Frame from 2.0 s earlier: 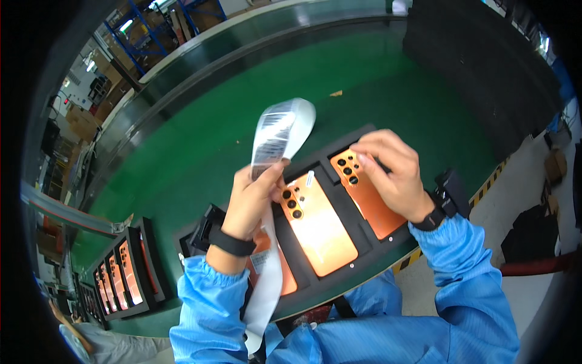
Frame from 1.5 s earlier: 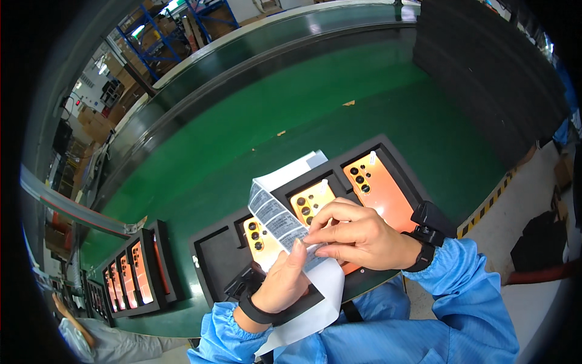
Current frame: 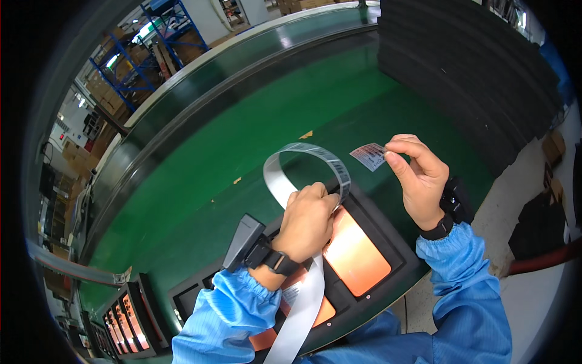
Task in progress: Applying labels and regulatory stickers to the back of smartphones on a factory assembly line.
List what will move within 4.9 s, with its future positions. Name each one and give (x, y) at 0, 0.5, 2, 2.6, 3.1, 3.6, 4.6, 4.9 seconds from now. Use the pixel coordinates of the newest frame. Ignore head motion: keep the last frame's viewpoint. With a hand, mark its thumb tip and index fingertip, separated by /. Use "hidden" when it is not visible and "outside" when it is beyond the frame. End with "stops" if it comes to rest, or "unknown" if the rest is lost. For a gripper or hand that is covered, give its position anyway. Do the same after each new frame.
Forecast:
long strip of barcode labels: (335, 166) (351, 172) (381, 256) (379, 259) (379, 258) (379, 257) (377, 273) (332, 173)
grey barcode label: (368, 157) (382, 149) (353, 264) (351, 265) (353, 265) (353, 266) (358, 260) (359, 259)
clear protective film with pull tab: (353, 250) (351, 250) (390, 306) (388, 306) (389, 306) (389, 306) (375, 308) (363, 252)
left hand: (326, 214)/(332, 208) (321, 208)/(325, 199) (421, 340)/(414, 330) (419, 341)/(416, 329) (417, 341)/(418, 327) (416, 342)/(419, 327) (396, 344)/(411, 327) (347, 230)/(342, 203)
right hand: (384, 157)/(386, 146) (394, 151)/(394, 143) (361, 250)/(356, 242) (361, 250)/(359, 244) (362, 250)/(360, 245) (361, 251)/(362, 245) (353, 231)/(344, 208) (412, 196)/(407, 185)

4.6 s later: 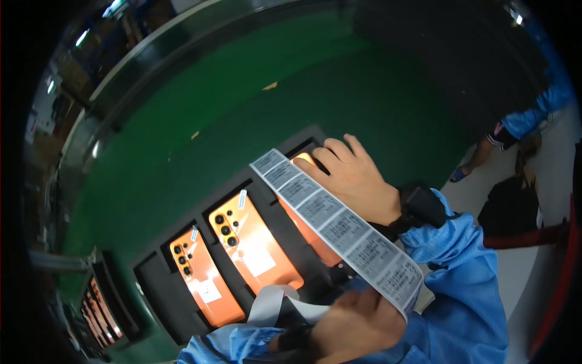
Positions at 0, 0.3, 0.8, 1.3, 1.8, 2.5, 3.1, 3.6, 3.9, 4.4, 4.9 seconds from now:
long strip of barcode labels: (346, 232) (291, 111) hidden hidden outside (126, 353) (143, 332) (134, 352) (134, 322) (146, 330) (146, 327)
black foam tray of four orange phones: (100, 314) (100, 314) (100, 314) (100, 317) (96, 325) (188, 283) (228, 243) (237, 231) stops
clear protective film with pull tab: (346, 273) (329, 204) (306, 235) (306, 235) (306, 235) hidden hidden hidden hidden hidden hidden
clear protective film with pull tab: hidden hidden hidden (86, 339) (89, 351) (120, 342) (154, 305) (157, 316) (159, 322) stops
clear protective film with pull tab: hidden hidden hidden (90, 330) (90, 339) (145, 330) (190, 282) (161, 324) stops
left hand: (374, 314)/(390, 294) (309, 176)/(303, 146) unknown
right hand: (317, 187)/(307, 161) (382, 147)/(376, 135) (240, 216)/(221, 193) (119, 310)/(112, 278) (105, 313)/(95, 287) (432, 193)/(391, 148) (365, 170)/(354, 138) (99, 343)/(98, 333) (91, 294)/(95, 290) (104, 289)/(104, 288) (103, 292)/(103, 289)

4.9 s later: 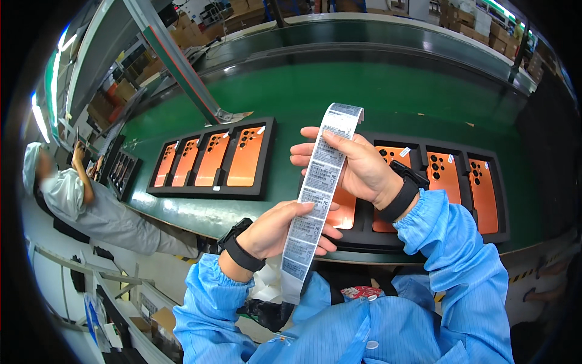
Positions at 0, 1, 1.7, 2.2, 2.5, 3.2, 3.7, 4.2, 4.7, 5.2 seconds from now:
long strip of barcode labels: (316, 193) (307, 174) (306, 178) (301, 182) (312, 185) (309, 184) (305, 164) (282, 169) (289, 166) (294, 168)
left hand: (310, 201)/(334, 209) (289, 220)/(306, 224) (288, 233)/(305, 236) (286, 230)/(303, 233) (294, 231)/(313, 232) (291, 231)/(308, 234) (281, 268)/(303, 252) (269, 234)/(287, 245) (282, 218)/(294, 213) (291, 220)/(304, 217)
right hand: (328, 130)/(304, 132) (326, 143)/(306, 134) (324, 141)/(307, 138) (326, 136)/(308, 132) (335, 134)/(321, 134) (334, 134)/(321, 135) (334, 97)/(319, 96) (334, 98)/(335, 99) (391, 153)/(392, 138) (385, 151)/(379, 136)

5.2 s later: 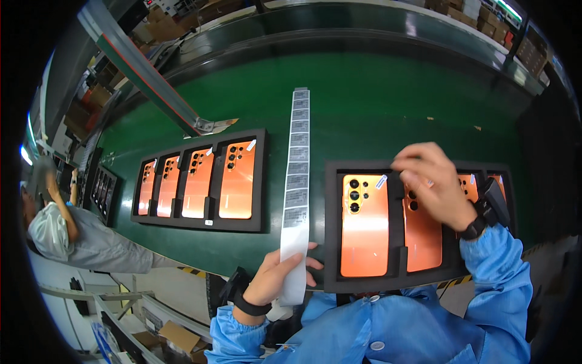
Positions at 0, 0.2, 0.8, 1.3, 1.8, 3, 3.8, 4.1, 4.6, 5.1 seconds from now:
long strip of barcode labels: (296, 191) (295, 193) (288, 211) (276, 219) (275, 217) (348, 158) (383, 130) (386, 123) (319, 227) (280, 292)
grey barcode label: (296, 217) (293, 233) (299, 271) (303, 270) (304, 272) (314, 339) (445, 213) (445, 213) (409, 215) (359, 242)
clear protective film with pull tab: (365, 225) (365, 225) (365, 225) (365, 225) (365, 225) (365, 225) (372, 238) (370, 240) (363, 242) (337, 306)
left hand: (300, 254)/(311, 244) (300, 270)/(311, 257) (286, 247)/(310, 251) (296, 252)/(305, 277) (295, 262)/(307, 265) (360, 192)/(364, 191) (389, 183)/(387, 182) (388, 181)/(386, 180) (342, 272)/(344, 263) (331, 357)/(325, 350)
right hand: (406, 178)/(400, 160) (322, 253)/(320, 220) (314, 271)/(301, 257) (319, 273)/(319, 267) (323, 277)/(326, 271) outside/(343, 361) (461, 212)/(463, 208) (460, 211)/(463, 208) (421, 211)/(420, 206) (362, 235)/(366, 231)

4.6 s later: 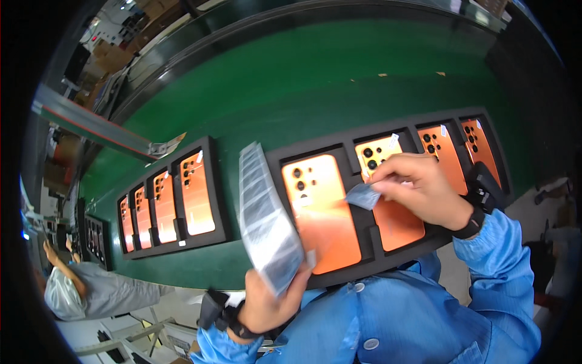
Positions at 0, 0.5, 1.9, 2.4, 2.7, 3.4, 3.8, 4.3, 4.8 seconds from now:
long strip of barcode labels: (268, 232) (258, 300) (261, 302) (258, 301) (243, 310) (266, 218) (268, 231) (268, 217) (258, 227)
grey barcode label: (363, 196) (316, 235) stops
grey barcode label: hidden hidden hidden hidden hidden (278, 249) (298, 270) (300, 255) hidden
clear protective film with pull tab: (320, 235) (320, 300) (326, 299) (323, 297) (313, 295) (311, 214) stops
left hand: (305, 272)/(304, 263) (324, 354)/(316, 347) (322, 344)/(315, 342) (322, 345)/(319, 337) (305, 335)/(302, 330) (297, 247)/(311, 236) (287, 247)/(319, 236) (277, 228)/(303, 219) (289, 220)/(316, 212)
right hand: (378, 187)/(376, 181) (321, 226)/(325, 221) (324, 225)/(331, 221) (323, 228)/(325, 219) (302, 214)/(281, 168) (295, 244)/(276, 216) (313, 262)/(291, 254) (316, 260)/(300, 254) (318, 257)/(303, 264)

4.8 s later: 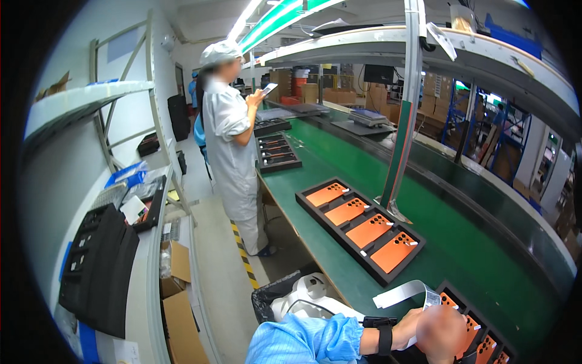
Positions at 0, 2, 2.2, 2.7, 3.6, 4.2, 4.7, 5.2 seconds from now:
long strip of barcode labels: (426, 293) (486, 262) (488, 305) (490, 308) (428, 339) (420, 339) (424, 337) (425, 338)
grey barcode label: hidden (507, 322) (509, 322) (502, 327) (468, 347) (446, 349) stops
clear protective film with pull tab: (464, 335) (464, 335) (451, 346) (441, 354) (422, 362) outside outside outside
left hand: (433, 305)/(439, 315) (483, 290)/(485, 287) (474, 320)/(472, 320) (471, 334)/(468, 333) outside/(422, 360) outside outside outside
right hand: (429, 327)/(431, 319) (509, 328)/(517, 320) (511, 328)/(516, 323) (508, 333)/(510, 330) (476, 345)/(474, 345) (449, 345)/(451, 346) stops

